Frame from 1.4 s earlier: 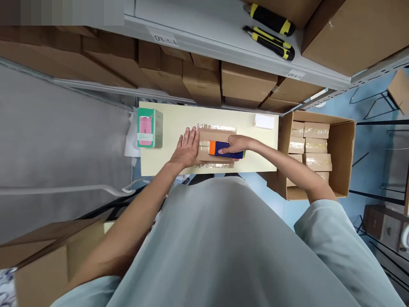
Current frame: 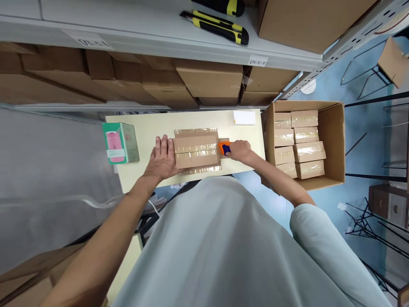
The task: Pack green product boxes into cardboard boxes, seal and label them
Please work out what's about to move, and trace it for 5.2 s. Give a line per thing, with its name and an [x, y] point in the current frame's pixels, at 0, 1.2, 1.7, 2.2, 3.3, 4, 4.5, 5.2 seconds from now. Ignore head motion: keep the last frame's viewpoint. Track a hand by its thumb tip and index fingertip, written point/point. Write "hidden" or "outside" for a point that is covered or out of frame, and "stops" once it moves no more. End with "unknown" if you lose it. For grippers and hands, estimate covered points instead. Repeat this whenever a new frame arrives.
orange and blue tape dispenser: [226, 149] outside outside outside stops
small cardboard shipping box: [197, 151] [198, 152] [198, 152] [198, 152] [190, 152] [198, 152] [199, 152] [196, 139]
left hand: [192, 167]/[170, 139] [122, 59]/[104, 12] [135, 75]/[125, 42] [170, 141]/[165, 125] [207, 161]/[202, 145] [175, 148]/[170, 145] [168, 148]/[171, 144] [162, 161]/[162, 152]
right hand: [227, 154]/[234, 154] [115, 21]/[124, 13] outside [168, 66]/[165, 47] [213, 149]/[220, 138] [207, 144]/[216, 135] [205, 146]/[216, 137] [210, 153]/[215, 145]

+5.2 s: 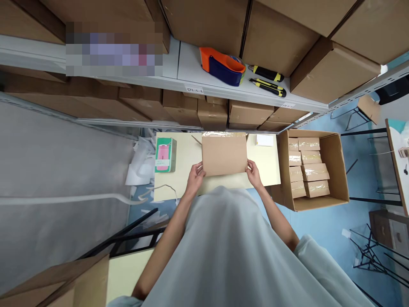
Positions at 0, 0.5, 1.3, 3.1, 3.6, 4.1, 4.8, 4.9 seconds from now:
small cardboard shipping box: [224, 154] [223, 158] [222, 160] [206, 172] [170, 222] [125, 295] outside outside
left hand: [204, 170]/[203, 164] [201, 160]/[201, 157] unknown
right hand: [244, 165]/[245, 160] [244, 157]/[245, 156] [251, 164]/[246, 164] [242, 166]/[244, 169] [197, 209]/[204, 206] outside/[124, 291] outside outside

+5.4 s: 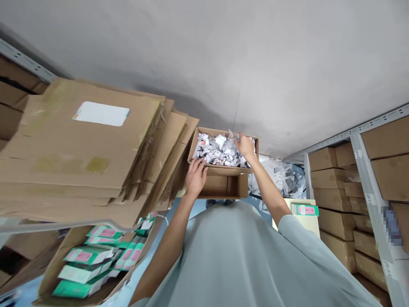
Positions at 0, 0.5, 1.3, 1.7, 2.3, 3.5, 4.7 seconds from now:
clear bubble wrap piece: [232, 142] [230, 140] [222, 185] [218, 185] stops
crumpled white paper ball: hidden hidden hidden hidden [250, 163] [231, 184] [231, 188]
right hand: [235, 140]/[238, 135] [233, 137]/[232, 137] [231, 179]/[232, 181] [233, 183]/[232, 181] [251, 165]/[251, 164] [234, 186]/[232, 184] [240, 150]/[244, 146]

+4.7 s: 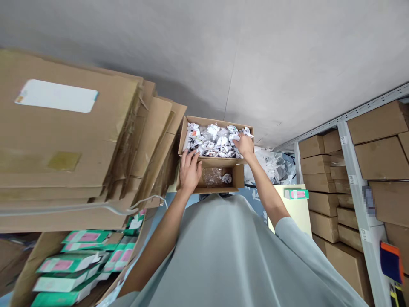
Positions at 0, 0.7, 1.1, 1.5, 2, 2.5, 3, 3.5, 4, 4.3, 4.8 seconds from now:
small cardboard shipping box: [216, 176] [214, 177] [213, 178] [213, 177] [222, 189] [276, 220] [303, 246] [306, 240] stops
clear bubble wrap piece: [212, 176] [212, 176] [212, 176] [214, 177] [224, 191] [274, 221] [295, 243] [297, 237] [292, 234] stops
crumpled white paper ball: [227, 178] [227, 178] [227, 178] [227, 181] [239, 197] [293, 238] [316, 270] [319, 260] [321, 254] stops
crumpled white paper ball: [236, 137] [209, 175] [199, 179] [201, 179] [211, 192] [268, 213] [294, 233] [297, 226] [300, 224] stops
left hand: [200, 162]/[201, 152] [193, 166]/[200, 152] [181, 172]/[175, 158] [183, 183]/[175, 170] [194, 193]/[187, 179] [259, 209]/[257, 195] [294, 226]/[296, 216] [299, 218]/[302, 213] [301, 208]/[301, 201] [293, 201]/[295, 190] [292, 199]/[290, 191]
right hand: [235, 140]/[238, 136] [211, 182]/[210, 174] [236, 174]/[239, 171] [243, 180]/[243, 182] [254, 194]/[252, 197] [302, 247]/[296, 250] [320, 284]/[311, 285] [322, 277]/[314, 280] [338, 274]/[328, 274] [339, 245]/[331, 244] [333, 225]/[327, 224]

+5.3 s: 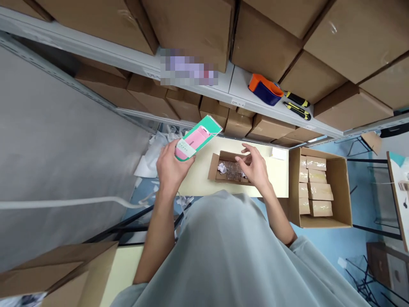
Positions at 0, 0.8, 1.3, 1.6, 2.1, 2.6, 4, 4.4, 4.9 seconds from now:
small cardboard shipping box: [233, 169] [233, 169] [238, 167] [238, 166] [236, 167] [228, 176] [143, 302] outside outside
green and pink product box: [198, 138] [242, 173] [237, 165] [237, 165] [237, 165] [227, 175] [156, 275] outside outside
clear bubble wrap piece: [233, 171] [233, 171] [233, 171] [233, 171] [233, 171] [224, 187] [173, 278] outside outside
left hand: [192, 158]/[183, 142] [230, 180]/[240, 166] [221, 172]/[225, 158] [215, 169]/[213, 156] [212, 168]/[210, 170] [199, 178]/[197, 182] outside outside outside
right hand: [237, 157]/[240, 144] [256, 181]/[256, 166] [259, 176]/[260, 166] [264, 174]/[265, 168] [261, 175]/[260, 179] [256, 181]/[256, 187] [166, 256]/[181, 249] outside/[135, 304] outside

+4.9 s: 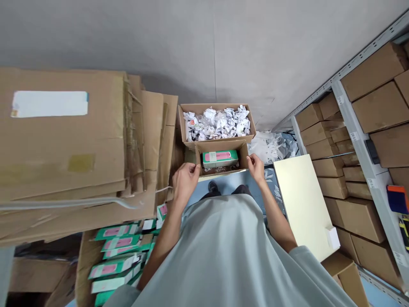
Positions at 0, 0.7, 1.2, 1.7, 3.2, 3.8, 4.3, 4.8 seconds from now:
crumpled white paper ball: hidden hidden hidden [223, 126] [226, 151] stops
crumpled white paper ball: hidden hidden hidden hidden [219, 127] [208, 130] [211, 152] [210, 153]
left hand: [197, 166]/[196, 170] [193, 166]/[193, 169] [202, 146]/[199, 137] [203, 143]/[205, 139] [202, 145]/[204, 136] [202, 144]/[204, 136] [188, 152]/[186, 138] [193, 164]/[189, 159]
right hand: [247, 156]/[248, 162] [247, 153]/[248, 160] [242, 132]/[240, 132] [222, 127]/[221, 126] [214, 125]/[212, 122] [209, 126]/[206, 124] [216, 151]/[212, 146] [244, 148]/[247, 147]

